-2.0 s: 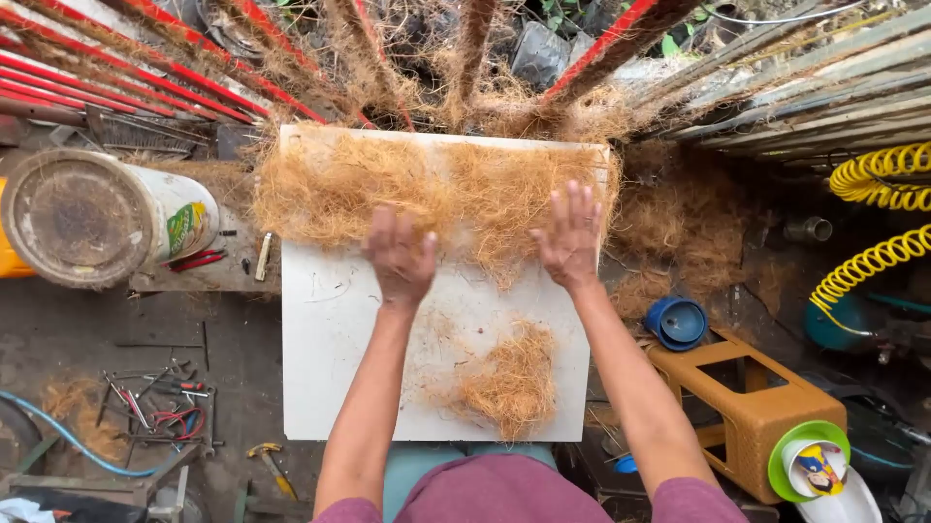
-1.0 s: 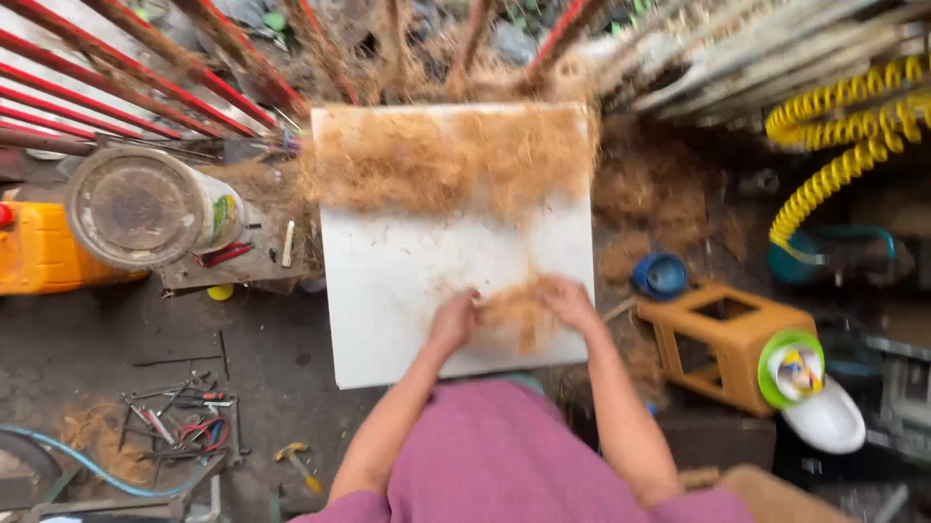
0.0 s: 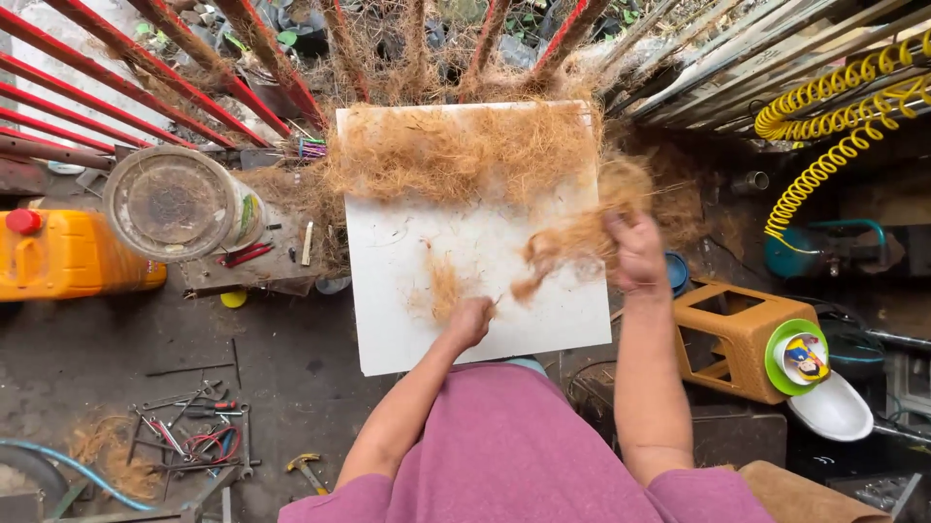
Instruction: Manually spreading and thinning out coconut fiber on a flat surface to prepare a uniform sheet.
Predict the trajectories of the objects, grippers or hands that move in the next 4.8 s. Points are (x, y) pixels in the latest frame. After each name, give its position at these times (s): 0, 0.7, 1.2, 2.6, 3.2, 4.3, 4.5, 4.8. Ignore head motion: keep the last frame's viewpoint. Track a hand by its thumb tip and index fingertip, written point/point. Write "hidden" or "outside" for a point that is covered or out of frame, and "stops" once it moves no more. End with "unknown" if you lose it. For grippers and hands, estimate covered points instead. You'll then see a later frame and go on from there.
wide layer of coconut fiber: (463, 154) (463, 154) (463, 154) (463, 154) (468, 149) (465, 140) (471, 135) (471, 135)
large clump of coconut fiber: (589, 230) (592, 186) (548, 148) (515, 142) (498, 151) (497, 158) (495, 152) (493, 148)
left hand: (489, 314)/(490, 313) (518, 281)/(513, 282) (508, 170)/(495, 147) (501, 149)/(466, 128) (459, 170)/(422, 140) (470, 188)/(472, 189) (447, 185)/(448, 189) (464, 167)/(455, 172)
right hand: (609, 207)/(608, 189) (608, 161)/(600, 152) (553, 140)/(546, 135) (525, 151)/(520, 130) (527, 149)/(526, 142) (513, 144)/(508, 145) (526, 135)/(520, 139) (509, 134)/(505, 138)

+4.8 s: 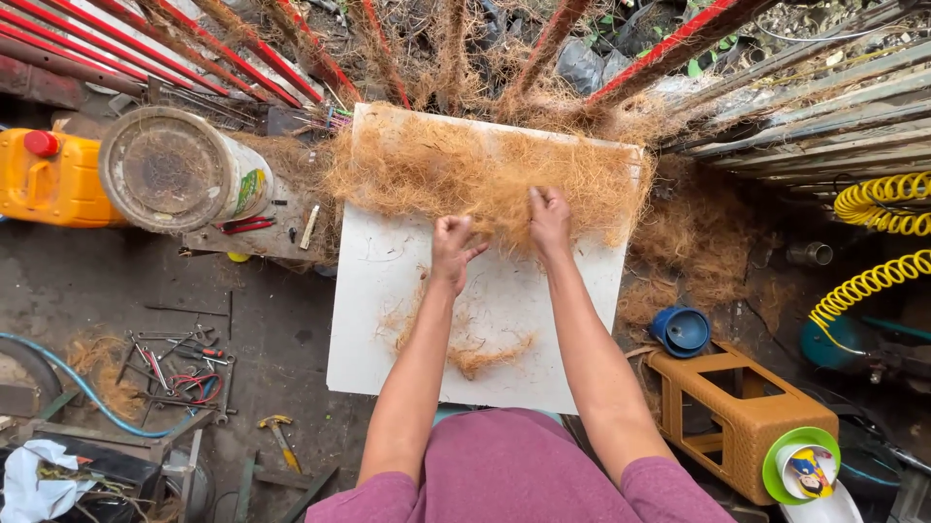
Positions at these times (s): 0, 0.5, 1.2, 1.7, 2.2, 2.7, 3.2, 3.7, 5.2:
left hand: (470, 218)/(461, 218) (411, 249)/(390, 249) (493, 209)/(490, 211) (448, 228)/(444, 199) (376, 257)/(374, 245) (347, 289)/(347, 272) (486, 300)/(488, 279) (482, 282)/(485, 288) (394, 326)/(385, 297)
right hand: (533, 187)/(528, 190) (545, 190)/(545, 199) (550, 188)/(553, 188) (528, 240)/(537, 217) (441, 283)/(441, 291) (518, 238)/(512, 222) (511, 264)/(517, 255) (486, 334)/(511, 257) (470, 281)/(474, 258)

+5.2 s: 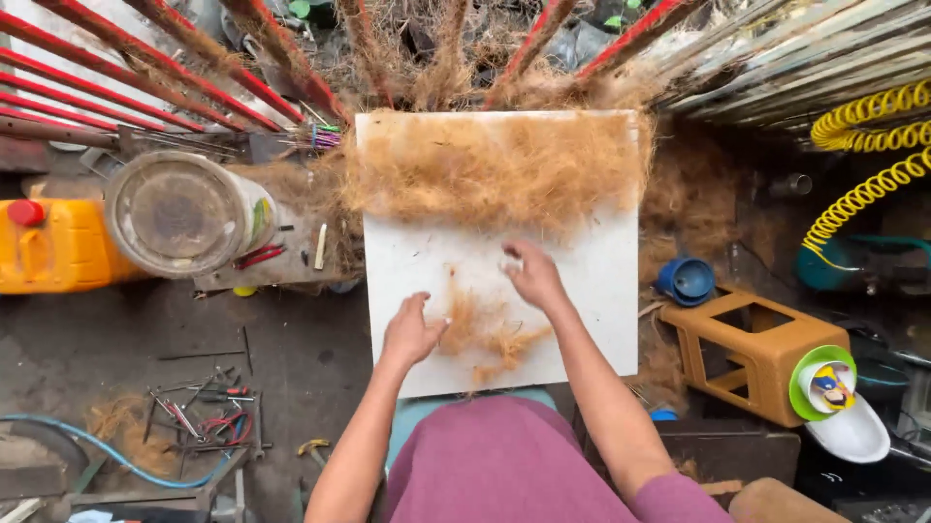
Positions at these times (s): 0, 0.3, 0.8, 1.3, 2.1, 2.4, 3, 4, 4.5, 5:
small tuft of coconut fiber: (489, 334) (488, 338) (510, 294) (536, 285) (565, 316) (506, 296) (481, 326) (481, 326) (520, 309) (576, 273)
left hand: (445, 324)/(428, 297) (472, 323)/(470, 323) (502, 292)/(501, 288) (541, 311)/(525, 297) (538, 318)/(528, 323) (500, 333)/(497, 303) (416, 217)/(414, 211) (451, 226)/(448, 193) (504, 344)/(496, 298) (556, 271)/(548, 244)
right hand: (505, 267)/(504, 245) (475, 323)/(478, 314) (525, 289)/(524, 260) (542, 276)/(540, 258) (620, 329)/(608, 322) (649, 250)/(652, 227) (427, 207)/(433, 201) (467, 203)/(467, 200) (549, 312)/(554, 277) (626, 257)/(619, 251)

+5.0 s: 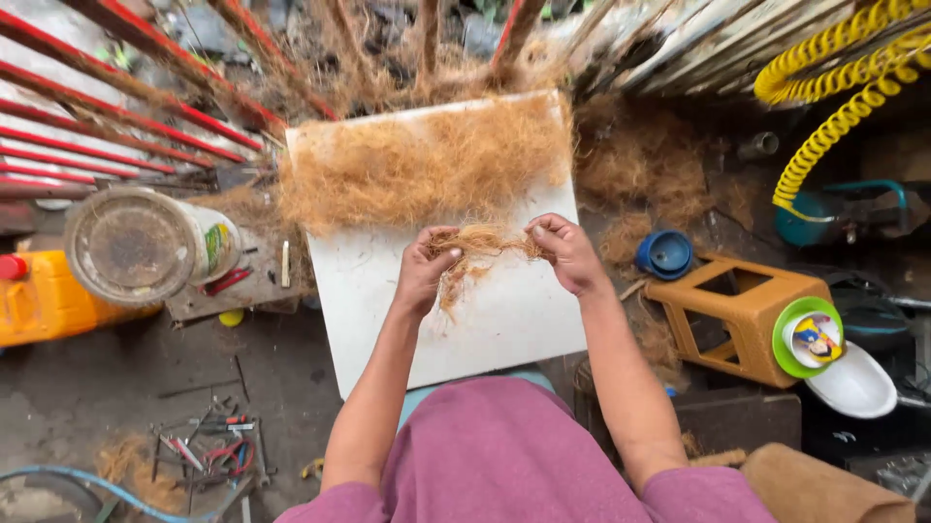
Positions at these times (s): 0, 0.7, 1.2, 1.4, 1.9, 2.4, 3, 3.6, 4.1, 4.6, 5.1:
small tuft of coconut fiber: (473, 250) (496, 226) (483, 348) (465, 345) stops
left hand: (461, 252)/(452, 228) (481, 263)/(454, 197) (490, 343)/(494, 319) (516, 284)/(504, 246) (464, 236)/(461, 237) (477, 249)/(454, 220) (455, 245)/(445, 223) (477, 255)/(475, 253) (422, 244)/(428, 243) (461, 240)/(448, 232) (451, 237)/(445, 230)
right hand: (535, 231)/(530, 226) (559, 180)/(548, 182) (590, 184)/(576, 203) (533, 212)/(520, 232) (481, 241)/(488, 245) (495, 221)/(496, 230) (510, 214)/(506, 226) (479, 254)/(481, 238) (532, 207)/(542, 202) (481, 250)/(487, 239) (466, 238)/(471, 237)

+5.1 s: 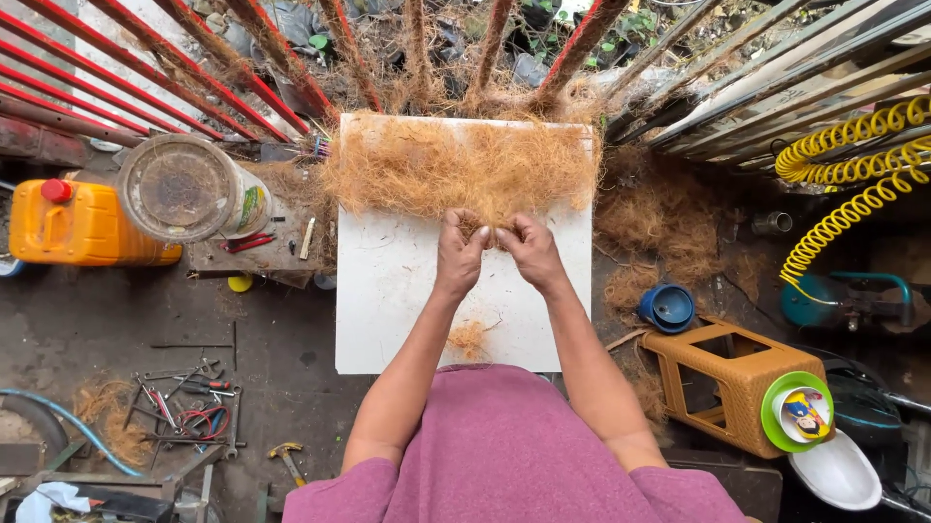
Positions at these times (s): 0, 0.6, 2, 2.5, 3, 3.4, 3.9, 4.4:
small tuft of coconut fiber: (467, 338) (467, 338) (467, 338) (467, 338) (467, 338) (448, 338) (479, 243) (468, 254)
left hand: (478, 225)/(474, 217) (505, 238)/(497, 240) (475, 235)/(475, 246) (370, 189)/(363, 195) (374, 183)/(346, 162) (389, 284)/(362, 255) (477, 273)/(462, 236) (447, 250)/(455, 267)
right hand: (492, 227)/(497, 228) (504, 226)/(507, 225) (514, 202)/(518, 220) (534, 166)/(531, 170) (436, 168)/(443, 149) (459, 335)/(449, 324) (497, 232)/(476, 224) (470, 265)/(474, 238)

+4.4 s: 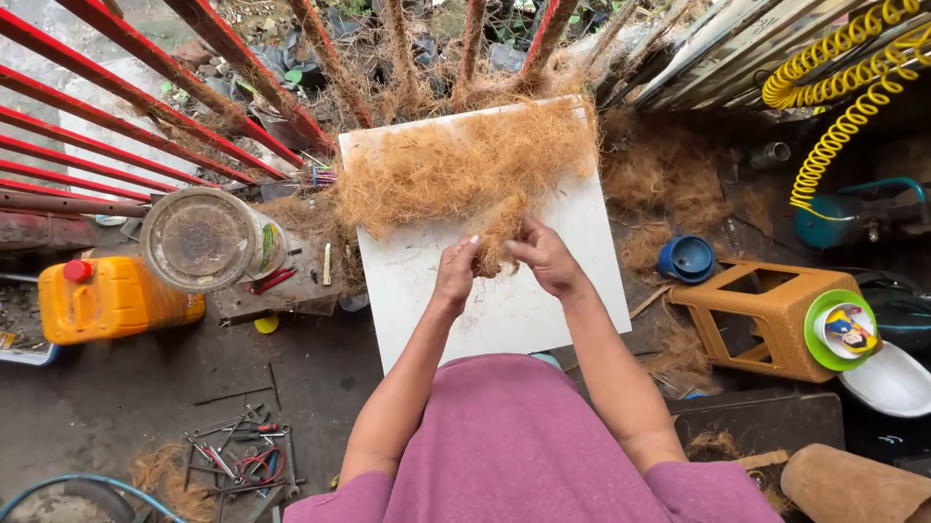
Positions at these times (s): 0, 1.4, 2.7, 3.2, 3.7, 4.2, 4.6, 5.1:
small tuft of coconut fiber: (496, 235) (484, 236) (492, 333) (492, 333) (492, 333) (492, 333) (492, 333) hidden
left hand: (479, 232)/(490, 247) (485, 266)/(478, 244) (510, 192)/(516, 166) (513, 184)/(500, 160) (427, 204)/(406, 183) (392, 203)/(362, 167) (433, 229)/(397, 198) (617, 354)/(620, 351)
right hand: (502, 244)/(499, 218) (469, 256)/(469, 246) (533, 171)/(570, 161) (567, 182)/(576, 171) (531, 166)/(534, 139) (409, 198)/(406, 164) (499, 222)/(507, 190) (652, 406)/(655, 395)

